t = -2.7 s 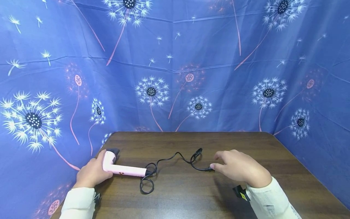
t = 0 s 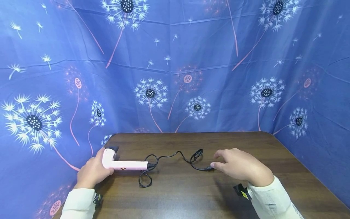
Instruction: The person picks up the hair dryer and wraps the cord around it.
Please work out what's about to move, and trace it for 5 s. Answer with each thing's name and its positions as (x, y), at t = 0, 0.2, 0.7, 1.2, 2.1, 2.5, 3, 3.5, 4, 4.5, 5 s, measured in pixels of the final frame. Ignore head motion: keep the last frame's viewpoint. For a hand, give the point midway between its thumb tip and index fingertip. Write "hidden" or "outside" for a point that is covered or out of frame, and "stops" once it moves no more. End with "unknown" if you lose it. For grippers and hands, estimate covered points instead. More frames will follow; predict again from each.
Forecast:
pink hair dryer with black cord: (117, 164) (119, 163) (123, 157) (128, 152) (137, 146) (142, 144) (149, 142) (158, 138) (161, 137) (166, 135) (172, 136)
left hand: (108, 160) (111, 159) (114, 153) (120, 146) (129, 140) (134, 138) (141, 135) (149, 131) (153, 129) (155, 128) (160, 129)
right hand: (216, 164) (216, 163) (217, 163) (217, 163) (216, 163) (215, 164) (214, 158) (212, 143) (209, 143) (216, 137) (227, 133)

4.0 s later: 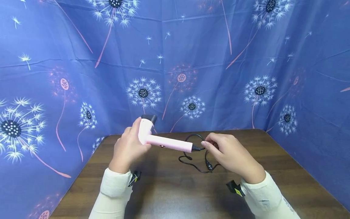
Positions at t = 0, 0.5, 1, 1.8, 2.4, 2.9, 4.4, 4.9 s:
pink hair dryer with black cord: (156, 140) (161, 138) (168, 139) (154, 135) (154, 134) (153, 134) (152, 134) (155, 136)
left hand: (147, 131) (149, 131) (155, 132) (144, 128) (142, 127) (141, 125) (140, 124) (143, 124)
right hand: (207, 145) (214, 138) (226, 134) (216, 134) (200, 151) (202, 161) (204, 161) (206, 156)

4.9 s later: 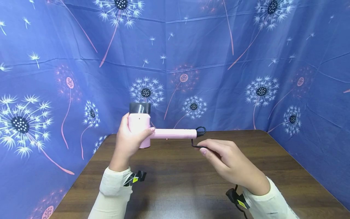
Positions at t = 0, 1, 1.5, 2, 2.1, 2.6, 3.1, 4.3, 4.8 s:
pink hair dryer with black cord: (156, 132) (162, 139) (165, 142) (168, 145) (168, 145) (170, 145) (170, 145) (165, 137) (164, 136)
left hand: (145, 120) (152, 123) (157, 125) (159, 126) (159, 127) (161, 128) (160, 128) (155, 124) (153, 123)
right hand: (203, 152) (214, 137) (218, 133) (220, 131) (220, 131) (220, 130) (218, 130) (210, 140) (211, 142)

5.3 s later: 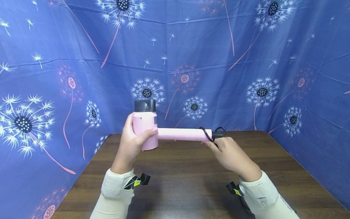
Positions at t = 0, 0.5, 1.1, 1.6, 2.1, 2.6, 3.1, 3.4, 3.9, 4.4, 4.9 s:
pink hair dryer with black cord: (163, 133) (160, 130) (156, 128) (155, 128) (154, 127) (153, 127) (153, 127) (153, 127) (154, 128) (156, 130) (159, 131)
left hand: (152, 121) (149, 119) (146, 118) (144, 117) (143, 117) (142, 117) (142, 116) (142, 117) (143, 116) (146, 117) (149, 119)
right hand: (210, 147) (204, 146) (204, 152) (206, 152) (206, 153) (204, 153) (205, 154) (207, 155) (209, 155) (211, 151) (213, 150)

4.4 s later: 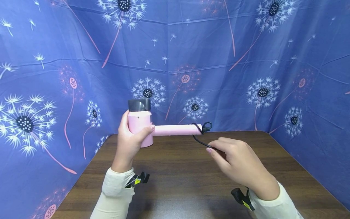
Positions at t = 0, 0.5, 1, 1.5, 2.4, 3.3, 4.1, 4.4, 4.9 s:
pink hair dryer with black cord: (157, 130) (160, 131) (162, 134) (163, 136) (165, 139) (166, 141) stops
left hand: (147, 117) (149, 119) (151, 119) (153, 120) (155, 123) (157, 124) stops

